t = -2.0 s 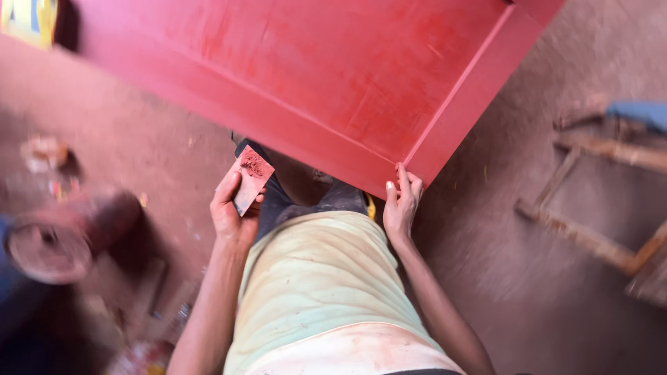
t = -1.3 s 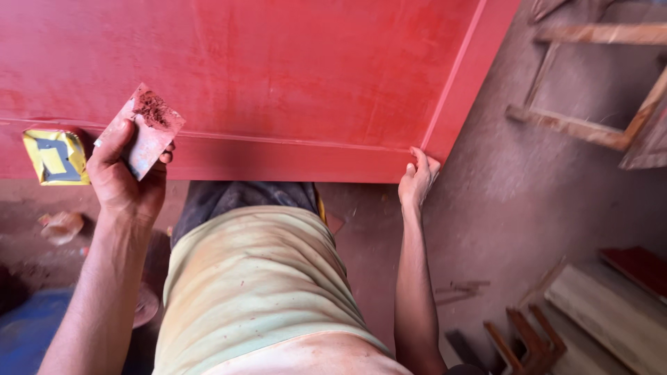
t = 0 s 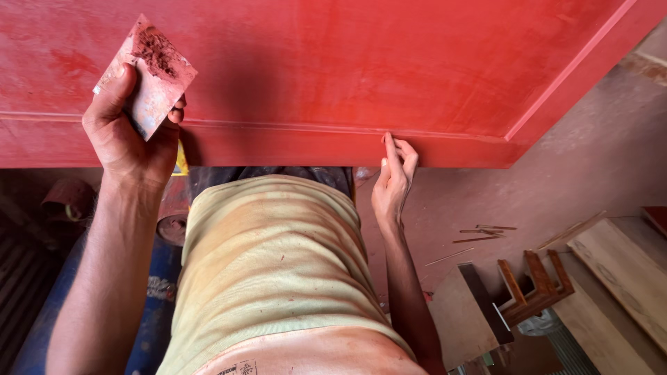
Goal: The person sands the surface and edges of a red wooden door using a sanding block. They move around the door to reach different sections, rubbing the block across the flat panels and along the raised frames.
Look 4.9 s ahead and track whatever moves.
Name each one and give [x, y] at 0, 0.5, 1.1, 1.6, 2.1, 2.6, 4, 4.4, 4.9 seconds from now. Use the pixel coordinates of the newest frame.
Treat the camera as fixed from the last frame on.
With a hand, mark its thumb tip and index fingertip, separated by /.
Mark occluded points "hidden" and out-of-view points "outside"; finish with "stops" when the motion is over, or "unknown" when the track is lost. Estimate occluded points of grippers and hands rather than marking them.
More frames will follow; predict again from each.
flat metal scraper with red putty: [149, 75] [113, 67] [91, 61] [70, 66] [63, 72] [65, 84] [60, 98] [62, 98] [64, 93]
left hand: [121, 69]/[140, 57] [81, 54]/[111, 42] [56, 42]/[87, 29] [27, 42]/[56, 38] [21, 52]/[48, 47] [28, 68]/[50, 61] [22, 83]/[50, 71] [23, 83]/[49, 73] [28, 77]/[52, 69]
right hand: [387, 161]/[394, 134] [379, 159]/[394, 134] [350, 167]/[361, 138] [355, 159]/[361, 131] [281, 168]/[273, 140] [248, 162]/[249, 127] [213, 169]/[199, 130] [251, 162]/[207, 125] [280, 166]/[250, 132]

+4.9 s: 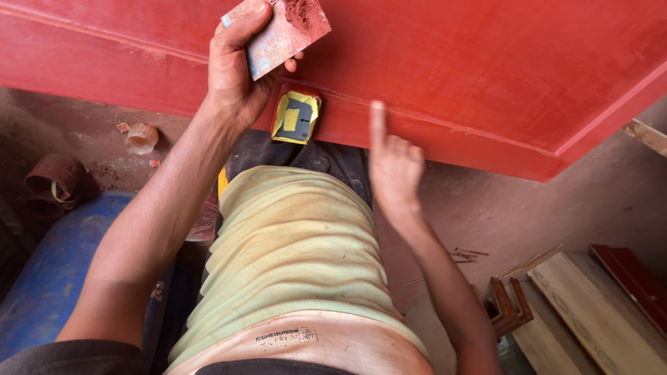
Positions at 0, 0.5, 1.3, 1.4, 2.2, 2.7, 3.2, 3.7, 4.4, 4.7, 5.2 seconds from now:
flat metal scraper with red putty: [280, 30] [286, 27] [136, 103] [136, 137] [90, 181] [93, 164] [149, 147] [218, 139] [219, 89] [215, 85] [221, 82]
left hand: [261, 7]/[278, 6] [266, 1]/[283, 1] [90, 106]/[100, 66] [97, 148]/[101, 103] [74, 170]/[128, 164] [65, 144]/[131, 137] [126, 130]/[165, 100] [205, 123]/[230, 98] [192, 71]/[213, 52] [187, 70]/[206, 50] [193, 64]/[212, 47]
right hand: [391, 144]/[386, 105] [419, 160]/[428, 115] [398, 105]/[389, 88] [379, 104]/[373, 79] [150, 202]/[183, 102] [118, 198]/[63, 195] [202, 184]/[172, 166] [271, 182]/[266, 167] outside outside outside

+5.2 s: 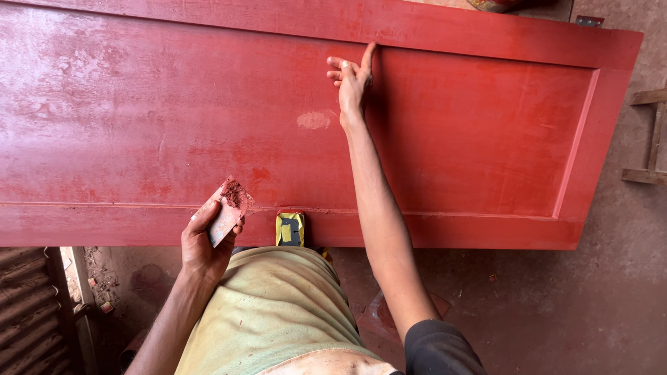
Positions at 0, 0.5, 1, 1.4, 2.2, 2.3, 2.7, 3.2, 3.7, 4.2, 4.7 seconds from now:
flat metal scraper with red putty: [228, 210] [223, 210] [226, 209] [222, 208] [231, 204] [236, 203] [226, 211] [192, 230] [228, 234] [195, 233] [132, 211]
left hand: [211, 203]/[224, 194] [207, 203]/[219, 191] [209, 202]/[222, 192] [206, 203]/[219, 190] [217, 199]/[231, 190] [223, 197]/[237, 188] [214, 203]/[230, 184] [173, 224]/[186, 203] [211, 230]/[241, 210] [180, 225]/[207, 207] [116, 205]/[140, 188]
right hand: [348, 63]/[376, 43] [401, 34]/[424, 11] [393, 29]/[409, 5] [390, 36]/[395, 14] [344, 61]/[371, 43] [339, 59]/[364, 40] [357, 80]/[368, 64] [313, 179]/[306, 159] [234, 233]/[231, 223] [213, 235]/[190, 220] [128, 221]/[118, 214]

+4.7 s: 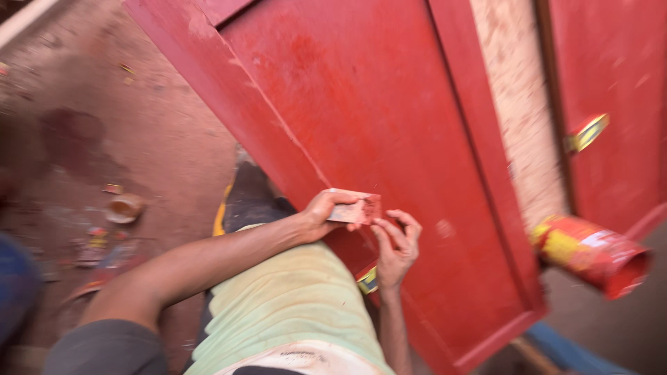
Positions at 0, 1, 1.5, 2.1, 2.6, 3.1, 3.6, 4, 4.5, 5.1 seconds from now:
flat metal scraper with red putty: [353, 206] [240, 87] [240, 85] [239, 85] [239, 84] [240, 85] [240, 84] [238, 79] [213, 103] [196, 119]
left hand: [354, 196]/[371, 197] [239, 77]/[254, 79] [237, 77]/[252, 80] [236, 76]/[253, 78] [237, 75]/[252, 76] [237, 75]/[253, 77] [237, 74]/[252, 76] [237, 75]/[254, 63] [203, 98]/[223, 99] [187, 112]/[206, 112]
right hand: [374, 228]/[377, 221] outside outside [469, 26]/[428, 30] [477, 53]/[429, 23] [438, 40]/[415, 14] outside outside [272, 21]/[205, 9] [276, 31]/[216, 20]

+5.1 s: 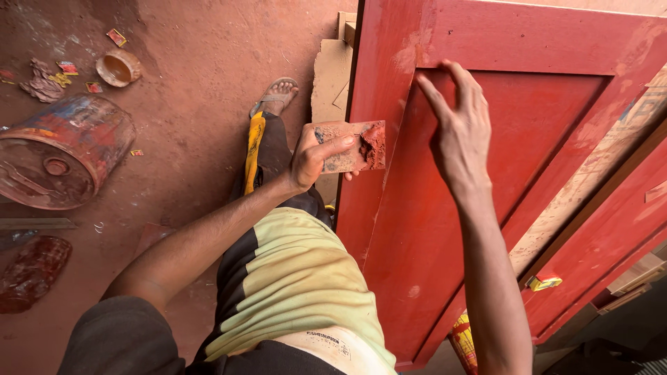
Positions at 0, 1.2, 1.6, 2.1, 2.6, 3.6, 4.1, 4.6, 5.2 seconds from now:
flat metal scraper with red putty: [350, 147] [286, 102] [290, 102] [314, 123] [301, 249] [301, 220] [297, 212] [292, 211] [283, 219]
left hand: [350, 138]/[361, 144] [274, 91]/[293, 95] [276, 91]/[295, 100] [304, 104]/[323, 108] [310, 243]/[319, 241] [311, 215]/[313, 215] [306, 206]/[310, 207] [303, 207]/[312, 201] [294, 213]/[302, 211]
right hand: [464, 115]/[429, 69] [390, 115]/[369, 55] [374, 146]/[362, 98] [352, 216]/[351, 180] [304, 276]/[331, 275] [313, 292]/[337, 289] [312, 302]/[334, 295] [304, 303]/[322, 300] [310, 269]/[333, 289]

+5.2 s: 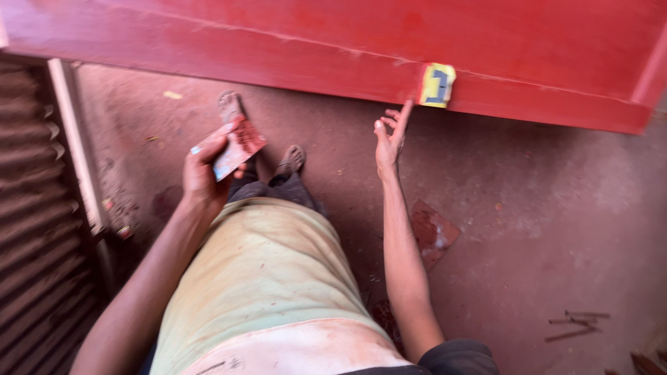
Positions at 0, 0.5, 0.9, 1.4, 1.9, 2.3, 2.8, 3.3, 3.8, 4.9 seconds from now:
flat metal scraper with red putty: [236, 149] [224, 147] [214, 149] [230, 150] [291, 162] [330, 152] [252, 100] [264, 90] [343, 95] [435, 122]
left hand: [222, 139]/[237, 129] [210, 140]/[225, 133] [200, 143]/[214, 135] [218, 140]/[233, 133] [289, 153]/[297, 153] [329, 140]/[341, 141] [238, 91]/[250, 78] [250, 87]/[258, 75] [333, 84]/[334, 68] [433, 112]/[432, 109]
right hand: [378, 125]/[412, 102] [296, 119]/[328, 85] [235, 118]/[242, 72] [356, 122]/[396, 97] [324, 172]/[330, 139] [352, 169]/[360, 153] [332, 63]/[310, 41] [342, 63]/[319, 51] [479, 123]/[482, 105] [507, 118]/[546, 90]

